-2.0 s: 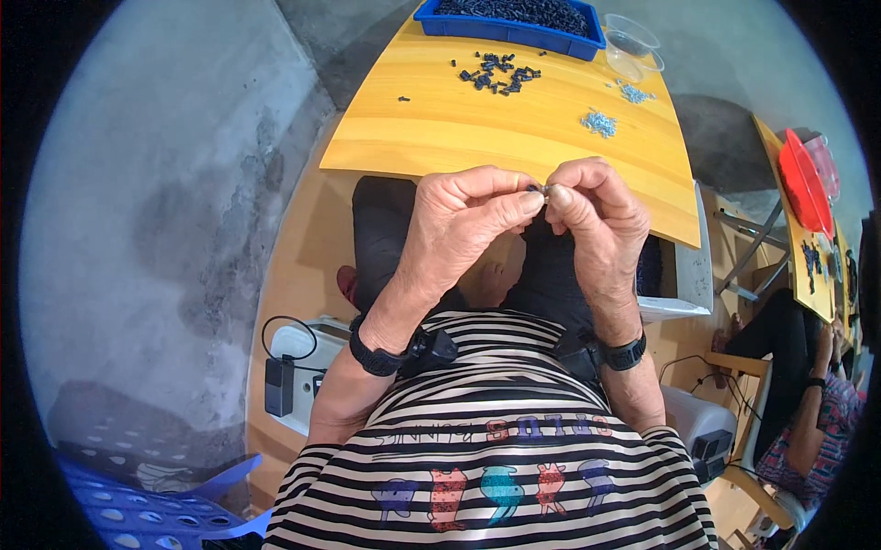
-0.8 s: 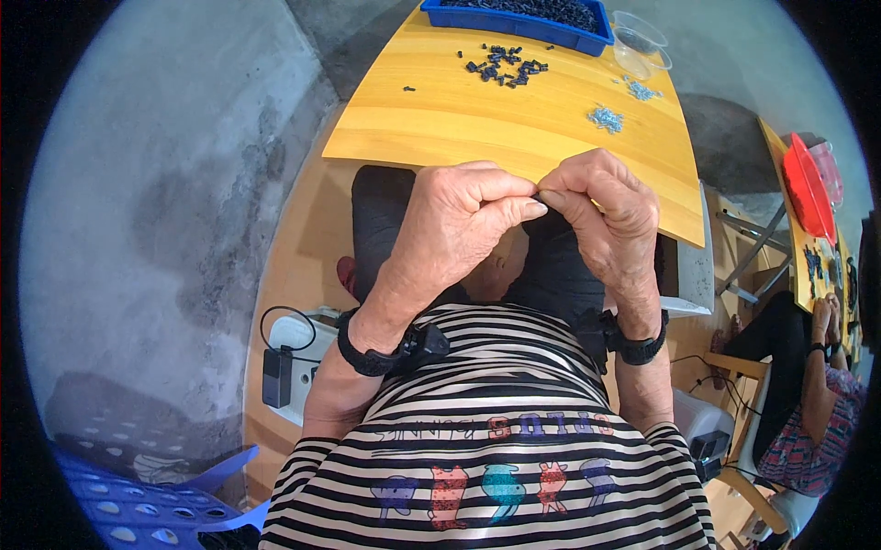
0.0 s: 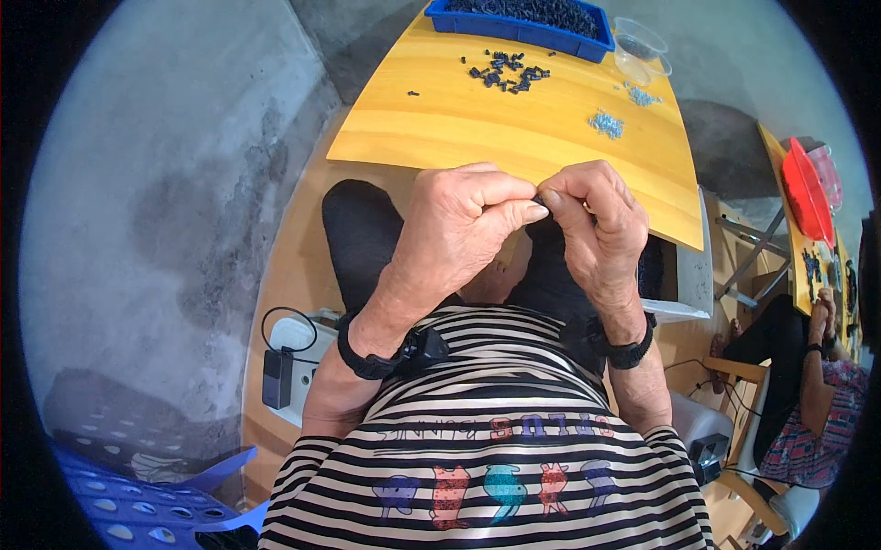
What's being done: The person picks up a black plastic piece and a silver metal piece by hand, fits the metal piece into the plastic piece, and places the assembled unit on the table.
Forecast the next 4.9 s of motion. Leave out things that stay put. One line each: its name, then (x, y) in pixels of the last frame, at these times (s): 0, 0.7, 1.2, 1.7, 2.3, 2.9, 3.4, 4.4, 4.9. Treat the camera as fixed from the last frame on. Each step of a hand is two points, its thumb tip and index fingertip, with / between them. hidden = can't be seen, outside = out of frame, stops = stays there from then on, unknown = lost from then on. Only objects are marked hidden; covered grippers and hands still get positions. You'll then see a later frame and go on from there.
small black plastic piece: (538, 199) (535, 196) (532, 194) (529, 203) (511, 210) (483, 195) (488, 192) (447, 119) (427, 129)
tiny silver metal piece: hidden hidden (535, 192) (530, 201) (512, 210) (486, 193) (490, 192) (447, 146) (428, 128)
small black plastic piece: hidden hidden hidden hidden hidden hidden hidden (514, 91) (489, 107)
left hand: (536, 210)/(531, 197) (522, 203)/(521, 185) (525, 208)/(526, 187) (522, 213)/(525, 195) (510, 218)/(512, 204) (483, 205)/(485, 188) (487, 203)/(490, 183) (444, 128)/(448, 119) (428, 137)/(431, 130)
right hand: (550, 193)/(556, 188) (533, 207)/(527, 189) (545, 188)/(535, 176) (538, 197)/(527, 181) (519, 206)/(505, 192) (578, 178)/(570, 169) (608, 137)/(604, 132) (522, 95)/(523, 92) (492, 104)/(486, 105)

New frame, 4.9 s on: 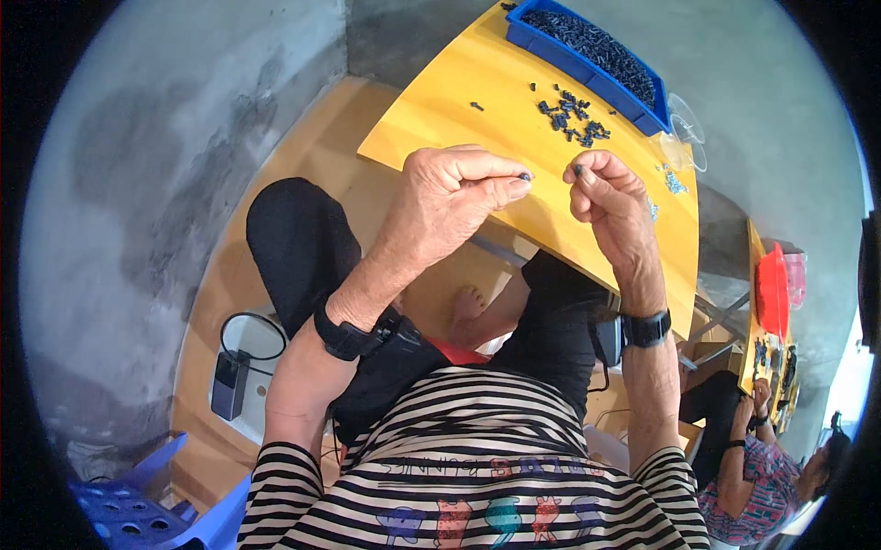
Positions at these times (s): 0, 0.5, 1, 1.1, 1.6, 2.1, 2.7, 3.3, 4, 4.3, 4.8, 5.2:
small black plastic piece: (524, 176) (570, 244) (604, 273) (605, 274) (607, 273) (608, 272) (600, 276) (596, 287) (595, 284) (605, 288) (587, 278) (590, 268)
tiny silver metal piece: (526, 176) (573, 244) hidden hidden hidden hidden hidden hidden hidden hidden hidden hidden
small black plastic piece: (578, 169) (594, 238) (613, 271) (614, 273) (618, 269) (621, 266) (605, 269) (607, 274) (604, 273) (614, 275) (593, 269) (598, 259)
left hand: (524, 188)/(525, 178) (563, 258)/(569, 238) (594, 290)/(598, 267) (597, 291)/(600, 268) (608, 295)/(601, 284) (606, 289)/(601, 273) (599, 292)/(600, 280) (594, 304)/(596, 284) (591, 305)/(592, 277) (596, 307)/(598, 285) (581, 292)/(584, 272) (584, 285)/(586, 266)
right hand: (583, 169)/(575, 165) (600, 246)/(599, 222) (615, 273)/(617, 262) (618, 275)/(622, 265) (632, 288)/(629, 279) (630, 274)/(621, 253) (613, 262)/(605, 256) (620, 263)/(595, 261) (618, 263)/(602, 252) (624, 276)/(614, 264) (601, 266)/(602, 259) (607, 266)/(596, 251)

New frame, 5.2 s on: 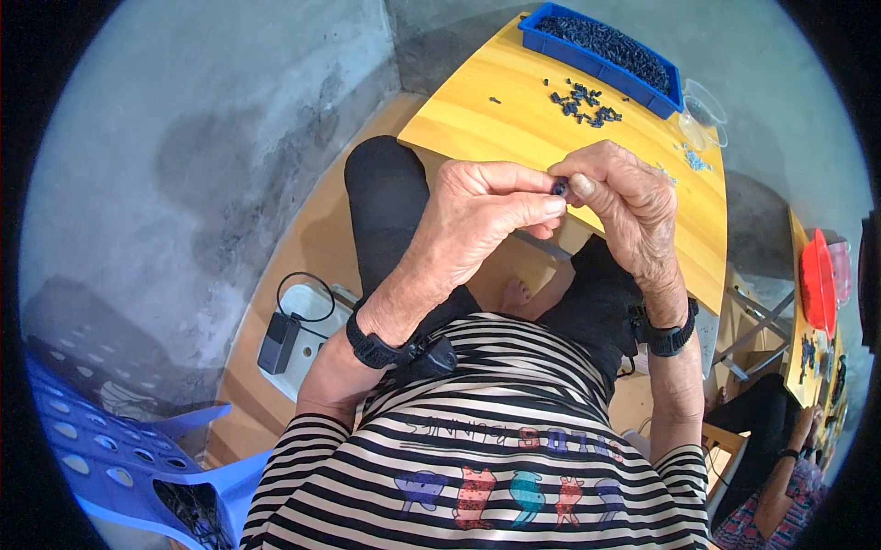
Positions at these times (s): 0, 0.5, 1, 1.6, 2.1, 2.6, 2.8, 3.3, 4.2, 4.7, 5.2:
left hand: (554, 204)/(560, 193) (558, 216)/(564, 200) (551, 206)/(559, 205) (558, 205)/(564, 207) (561, 211)/(560, 204) (553, 194)/(553, 184) (553, 196)/(551, 187) (535, 198)/(536, 189) (549, 173)/(544, 174) (561, 188)/(557, 189) (549, 199)/(543, 198)
right hand: (568, 182)/(560, 174) (565, 224)/(564, 187) (547, 226)/(556, 184) (549, 226)/(560, 183) (551, 217)/(563, 179) (545, 219)/(559, 155) (549, 210)/(559, 153) (545, 204)/(563, 200) (549, 183)/(569, 185) (566, 194)/(582, 196) (554, 207)/(570, 205)

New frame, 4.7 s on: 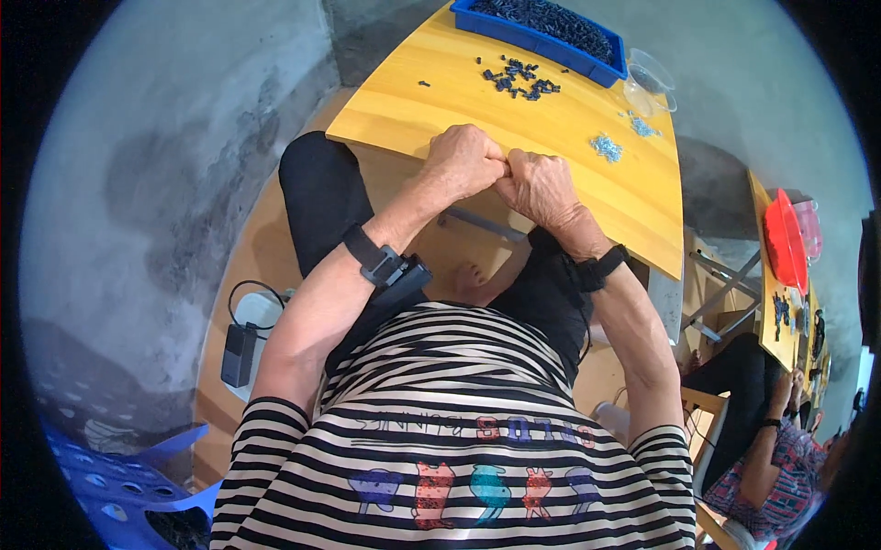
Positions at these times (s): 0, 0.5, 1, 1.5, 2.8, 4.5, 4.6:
left hand: (497, 165)/(494, 166) (486, 177)/(479, 177) (471, 210)/(471, 206) (475, 212)/(470, 209) (544, 323)/(548, 297) (114, 432)/(113, 402) (113, 432)/(112, 402)
right hand: (504, 171)/(521, 171) (492, 185)/(509, 181) (470, 214)/(489, 212) (489, 221)/(501, 218) (675, 298)/(675, 290) (538, 94)/(531, 87) (537, 95)/(531, 88)

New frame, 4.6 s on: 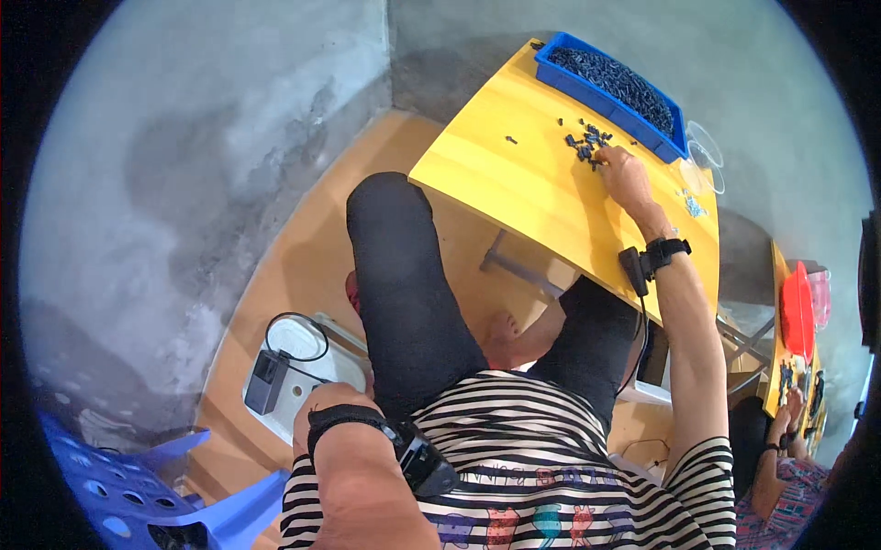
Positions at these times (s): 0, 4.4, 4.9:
right hand: (606, 163)/(600, 155) (576, 220)/(575, 216) (607, 228)/(605, 222)

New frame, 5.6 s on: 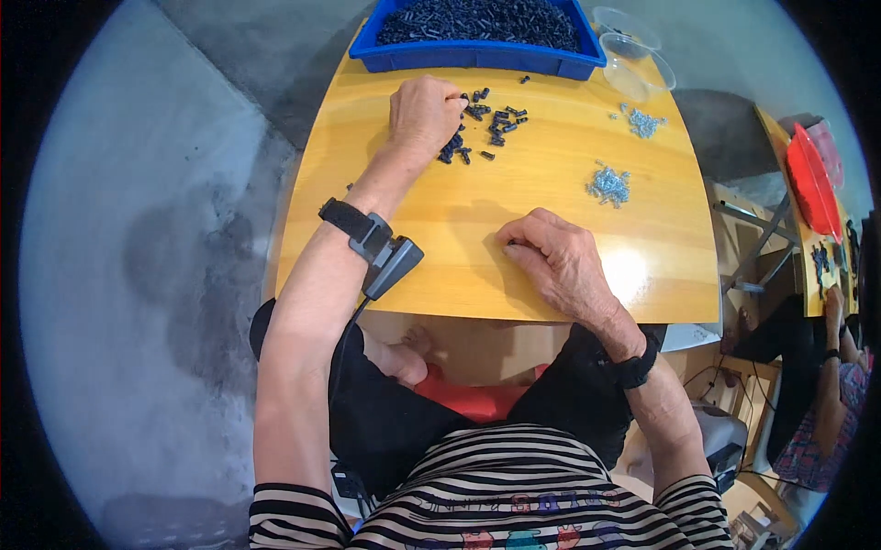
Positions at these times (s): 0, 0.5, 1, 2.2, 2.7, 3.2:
small black plastic piece: (511, 243) (513, 241) (509, 239) hidden (559, 240) (541, 249)
small black plastic piece: (465, 96) (467, 104) (460, 105) (465, 268) (497, 250) (512, 258)
left hand: (463, 104)/(457, 96) (463, 110)/(459, 105) (463, 112)/(456, 101) (464, 275)/(464, 261) (496, 261)/(494, 247) (509, 267)/(509, 252)
right hand: (520, 251)/(512, 241) (516, 247)/(511, 238) (515, 246)/(510, 238) (527, 240)/(519, 227) (568, 239)/(548, 227) (556, 248)/(538, 234)

